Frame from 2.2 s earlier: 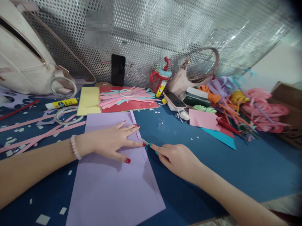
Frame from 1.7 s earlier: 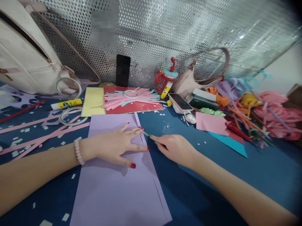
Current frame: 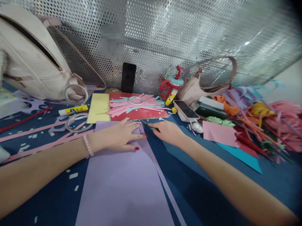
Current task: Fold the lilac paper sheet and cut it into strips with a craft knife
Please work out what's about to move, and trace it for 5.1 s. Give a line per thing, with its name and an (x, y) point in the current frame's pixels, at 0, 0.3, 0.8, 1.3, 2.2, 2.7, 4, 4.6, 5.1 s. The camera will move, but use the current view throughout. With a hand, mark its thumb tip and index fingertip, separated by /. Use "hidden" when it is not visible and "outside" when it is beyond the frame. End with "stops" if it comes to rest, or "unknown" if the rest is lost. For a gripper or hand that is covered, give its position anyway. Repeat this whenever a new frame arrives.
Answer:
lilac paper sheet: (123, 176) (122, 175) (123, 172) (123, 172) (123, 172) (123, 172) (122, 182) (148, 167) (147, 156)
green craft knife: (153, 127) (163, 128) (170, 124) stops
lilac paper strip: (163, 179) (161, 178) (167, 177) (133, 94) (134, 99) (127, 102) hidden hidden hidden
thin white tape ring: (136, 100) (136, 100) (136, 100) (136, 100) (158, 97) (141, 103) stops
left hand: (138, 148)/(147, 136) (138, 143)/(134, 139) (138, 141)/(136, 139) (123, 106)/(120, 106) (119, 107)/(118, 105) (119, 104)/(117, 101) (145, 123)/(150, 129) (159, 204)/(149, 190) (132, 202)/(128, 201)
right hand: (154, 128)/(148, 125) (166, 130)/(161, 126) (159, 139)/(152, 137) (152, 92)/(146, 91) (158, 98)/(160, 97) (140, 105)/(141, 101) (160, 156)/(154, 156) unknown

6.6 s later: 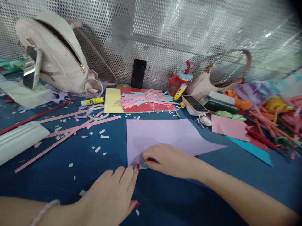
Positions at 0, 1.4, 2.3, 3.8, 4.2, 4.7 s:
left hand: (133, 195)/(137, 170) (130, 162)/(131, 166) (131, 162)/(134, 164) (129, 162)/(131, 160) (130, 162)/(128, 161) (128, 160)/(130, 163)
right hand: (147, 162)/(148, 168) (145, 163)/(144, 167) (140, 167)/(144, 173) (140, 171)/(148, 164) (156, 165)/(161, 155) (171, 162)/(173, 165)

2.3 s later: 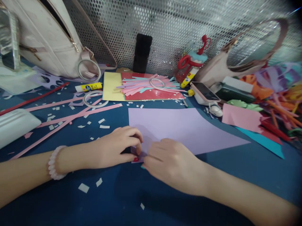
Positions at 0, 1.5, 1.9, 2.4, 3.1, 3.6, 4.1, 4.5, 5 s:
lilac paper sheet: (172, 133) (173, 131) (168, 133) (168, 134) (160, 132) (159, 132) (161, 133) (162, 135) (158, 142)
left hand: (135, 155)/(137, 156) (132, 155)/(135, 153) (134, 155)/(131, 154) (131, 153)/(133, 156) (134, 166)/(147, 171) (135, 166)/(143, 168) (134, 160)/(142, 161) (134, 157)/(143, 159) (136, 169)/(147, 167)
right hand: (145, 161)/(149, 167) (144, 165)/(154, 157) (161, 158)/(167, 147) (178, 155)/(180, 158) (163, 161)/(168, 151) (189, 159)/(196, 155) (221, 163)/(232, 162) (211, 153)/(207, 152) unknown

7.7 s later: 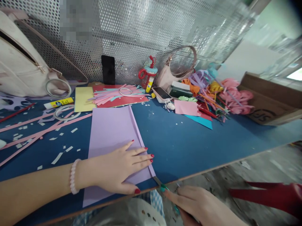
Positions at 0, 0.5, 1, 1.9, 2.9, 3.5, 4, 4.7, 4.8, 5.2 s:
green craft knife: (168, 193) (170, 195) (172, 196) (169, 186) (164, 167) (161, 162) (164, 163) (164, 163) (164, 162) (173, 172)
left hand: (139, 194)/(155, 163) (140, 202)/(157, 172) (139, 204)/(155, 172) (138, 208)/(156, 175) (139, 208)/(157, 175) (140, 204)/(155, 172) (139, 194)/(152, 157) (135, 174)/(142, 144) (135, 174)/(141, 143) (137, 170)/(142, 148)

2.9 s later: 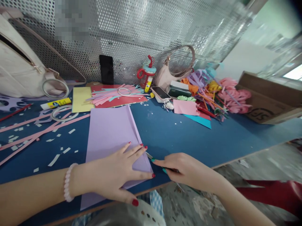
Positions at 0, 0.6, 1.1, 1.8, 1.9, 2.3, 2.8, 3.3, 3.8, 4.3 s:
green craft knife: (163, 167) (160, 163) (164, 164) (163, 164) (163, 163) (172, 173) (171, 175) (169, 175) (156, 172) (160, 174)
left hand: (137, 209)/(155, 176) (139, 205)/(154, 172) (137, 195)/(151, 157) (133, 175)/(141, 145) (133, 175)/(139, 143) (135, 170)/(141, 148) (138, 158)/(146, 148) (136, 154)/(145, 145) (137, 161)/(143, 148) (136, 163)/(142, 146)
right hand: (167, 170)/(151, 165) (162, 163)/(148, 159) (166, 166)/(150, 161) (167, 165)/(150, 160) (166, 164)/(150, 159) (174, 172)/(156, 168) (172, 174)/(154, 171) (169, 174)/(151, 169) (160, 173)/(148, 171) (165, 177)/(152, 174)

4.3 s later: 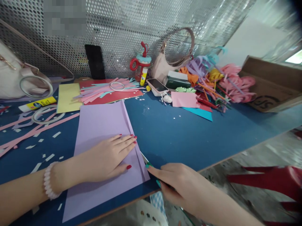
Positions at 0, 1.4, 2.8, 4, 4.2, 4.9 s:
lilac paper sheet: (105, 151) (105, 151) (106, 153) (108, 153) (108, 153) (110, 155)
green craft knife: (157, 177) (151, 161) (150, 151) (148, 139) (146, 136) (144, 130)
left hand: (129, 166)/(137, 146) (130, 166)/(135, 139) (128, 143)/(135, 124) (122, 148)/(130, 126) (122, 144)/(129, 124) (121, 143)/(128, 124)
right hand: (162, 181)/(148, 178) (154, 162)/(139, 158) (150, 151)/(135, 145) (147, 140)/(134, 136) (144, 136)/(132, 132) (144, 130)/(132, 127)

